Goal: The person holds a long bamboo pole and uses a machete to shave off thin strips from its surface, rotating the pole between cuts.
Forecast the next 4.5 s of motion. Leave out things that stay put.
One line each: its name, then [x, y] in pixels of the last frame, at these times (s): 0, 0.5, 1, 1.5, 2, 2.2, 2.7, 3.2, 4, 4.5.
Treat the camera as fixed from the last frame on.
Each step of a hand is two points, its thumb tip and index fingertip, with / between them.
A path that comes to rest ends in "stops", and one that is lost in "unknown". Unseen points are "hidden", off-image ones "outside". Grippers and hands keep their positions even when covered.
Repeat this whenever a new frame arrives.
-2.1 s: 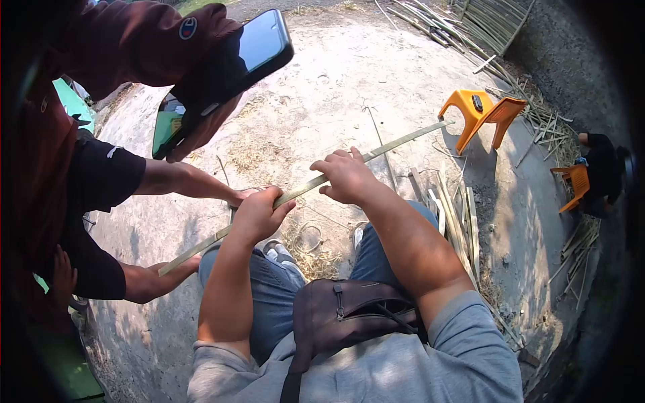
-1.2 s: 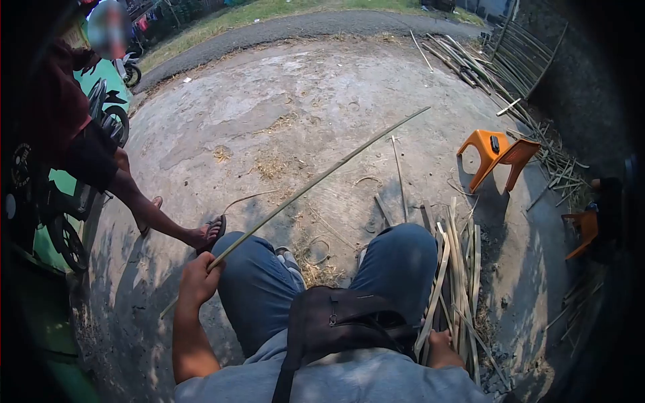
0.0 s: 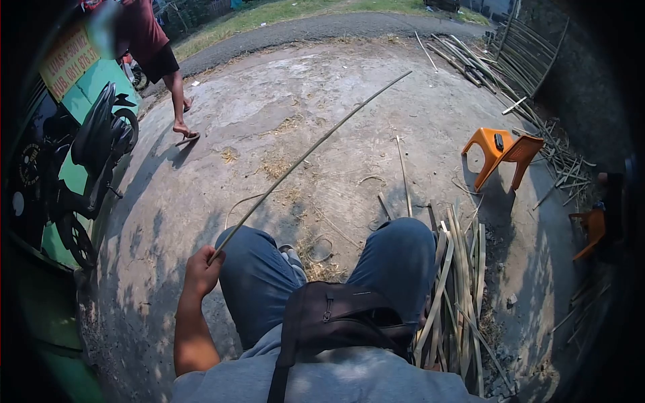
long thin bamboo strip: [287, 173] [289, 173] [285, 166] [287, 158] [279, 161] [279, 154] [290, 168] [295, 130] [297, 123] [297, 130]
machete with wooden handle: [435, 230] [435, 230] [435, 230] [435, 230] [435, 230] [435, 230] [437, 267] [443, 252] [314, 99] [289, 127]
left hand: [224, 253]/[217, 260] [227, 254]/[220, 261] [223, 252]/[216, 261] [225, 249]/[219, 260] [225, 247]/[221, 256] [224, 249]/[221, 259] [235, 246]/[230, 255] [249, 182]/[236, 192] [264, 169]/[254, 183] [262, 174]/[251, 184]
right hand: [430, 357]/[448, 356] [429, 360]/[446, 359] [426, 363]/[442, 361] [423, 377]/[437, 375] [413, 369]/[422, 366] [419, 368]/[425, 366] [420, 312]/[433, 304] [440, 287]/[440, 293] [342, 154]/[351, 148] [335, 168]/[339, 161]

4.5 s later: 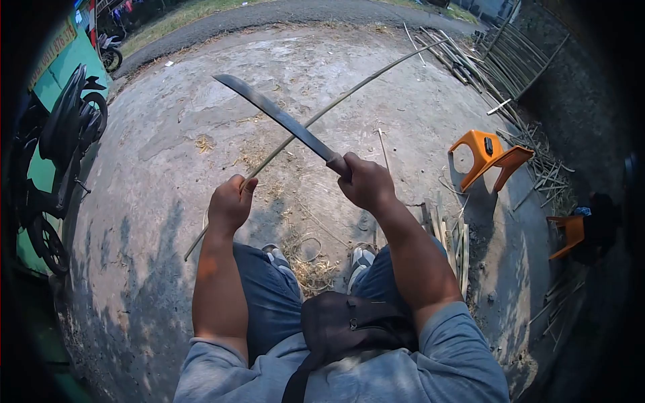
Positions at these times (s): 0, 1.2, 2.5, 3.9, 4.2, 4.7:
long thin bamboo strip: [301, 129] [306, 140] [313, 143] [303, 152] [314, 156] [315, 149]
machete with wooden handle: [289, 123] [332, 104] [327, 113] [330, 115] [291, 156] [287, 156]
left hand: [258, 181]/[243, 191] [262, 187]/[247, 197] [265, 184]/[251, 196] [260, 188]/[246, 199] [272, 187]/[258, 199] [272, 183]/[254, 193]
right hand: [344, 176]/[348, 168] [373, 159]/[372, 154] [371, 167]/[371, 161] [369, 163]/[367, 156] [355, 182]/[354, 178] [352, 179]/[353, 177]

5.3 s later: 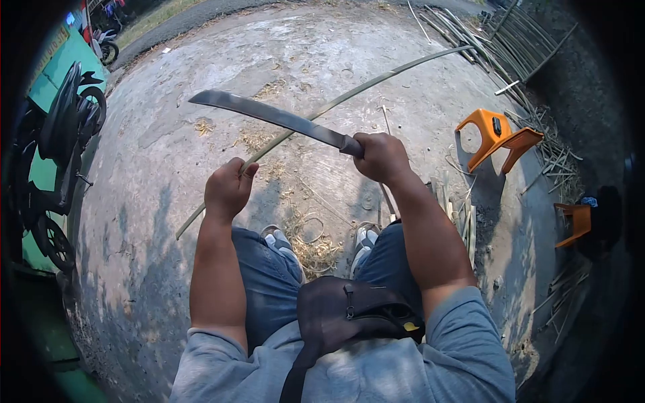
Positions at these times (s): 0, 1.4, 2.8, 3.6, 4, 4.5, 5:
long thin bamboo strip: [303, 122] [298, 128] [262, 145] [273, 174] [271, 177] [285, 155] [300, 142]
machete with wooden handle: [283, 119] [311, 109] [329, 87] [281, 137] [309, 104] [290, 136] [298, 134]
left hand: [257, 165]/[241, 176] [259, 163]/[244, 178] [214, 192]/[200, 208] [214, 263]/[207, 277] [213, 263]/[207, 278] [214, 260]/[209, 275] [224, 249]/[220, 266]
right hand: [357, 149]/[357, 147] [366, 153]/[364, 146] [380, 141]/[379, 137] [354, 167]/[350, 160] [363, 153]/[359, 146] [368, 160]/[365, 155] [383, 170]/[381, 163]

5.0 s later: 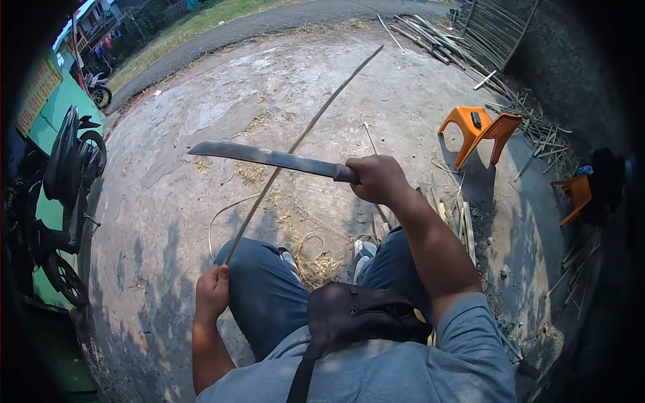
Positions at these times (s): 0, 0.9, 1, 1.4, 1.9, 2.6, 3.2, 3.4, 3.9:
long thin bamboo strip: [281, 166] [334, 172] [336, 169] [335, 170] [333, 172] [327, 176] [287, 164] [265, 169] [276, 208]
machete with wooden handle: [277, 159] [380, 96] [388, 96] [386, 100] [381, 101] [392, 92] [369, 80] [272, 141] [270, 173]
left hand: [226, 264]/[224, 281] [251, 274]/[229, 247] [148, 316]/[85, 236] unknown
right hand: [355, 179]/[353, 173] [336, 166]/[345, 165] [339, 163]/[349, 160] [343, 162]/[354, 159] [340, 163]/[350, 160] [344, 154]/[353, 151] [353, 149]/[362, 151] [339, 176]/[346, 171] [330, 191]/[335, 186]

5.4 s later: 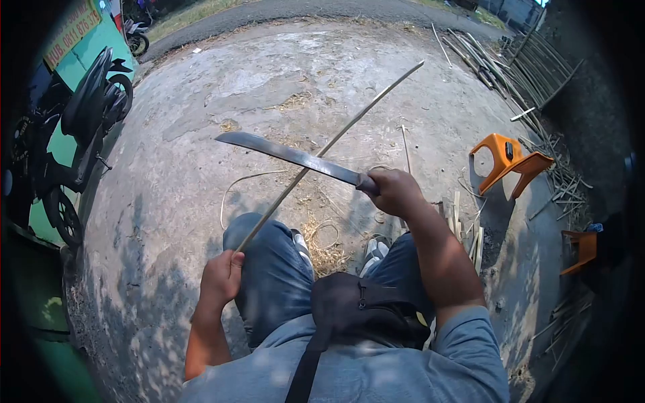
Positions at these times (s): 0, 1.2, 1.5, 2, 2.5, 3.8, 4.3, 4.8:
long thin bamboo strip: [306, 169] [317, 174] [314, 167] [321, 177] [318, 179] [319, 166] stops
machete with wooden handle: [302, 159] [296, 179] [301, 172] [309, 183] [300, 189] [317, 163] [318, 160] [320, 158]
right hand: [367, 188]/[371, 185] [367, 194]/[370, 191] [373, 192]/[377, 190] [380, 203]/[384, 200] [371, 208]/[375, 204] [377, 198]/[380, 192] stops

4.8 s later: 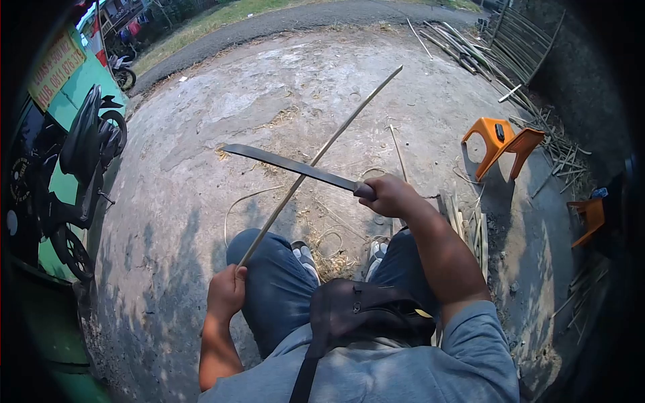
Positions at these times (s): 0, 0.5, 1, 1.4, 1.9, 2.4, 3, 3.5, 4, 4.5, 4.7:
machete with wooden handle: [304, 169] [303, 164] [314, 151] [297, 180] [288, 188] [292, 189] [301, 166] [297, 165] [289, 186] [289, 192] [334, 131]
right hand: [362, 202]/[363, 195] [365, 197]/[365, 190] [366, 190]/[368, 184] [358, 203]/[357, 195] [356, 201]/[357, 197] [357, 202]/[361, 197] [360, 194]/[362, 189] [357, 198]/[358, 193] [353, 207]/[356, 201] [353, 206]/[355, 201] [372, 176]/[375, 171]

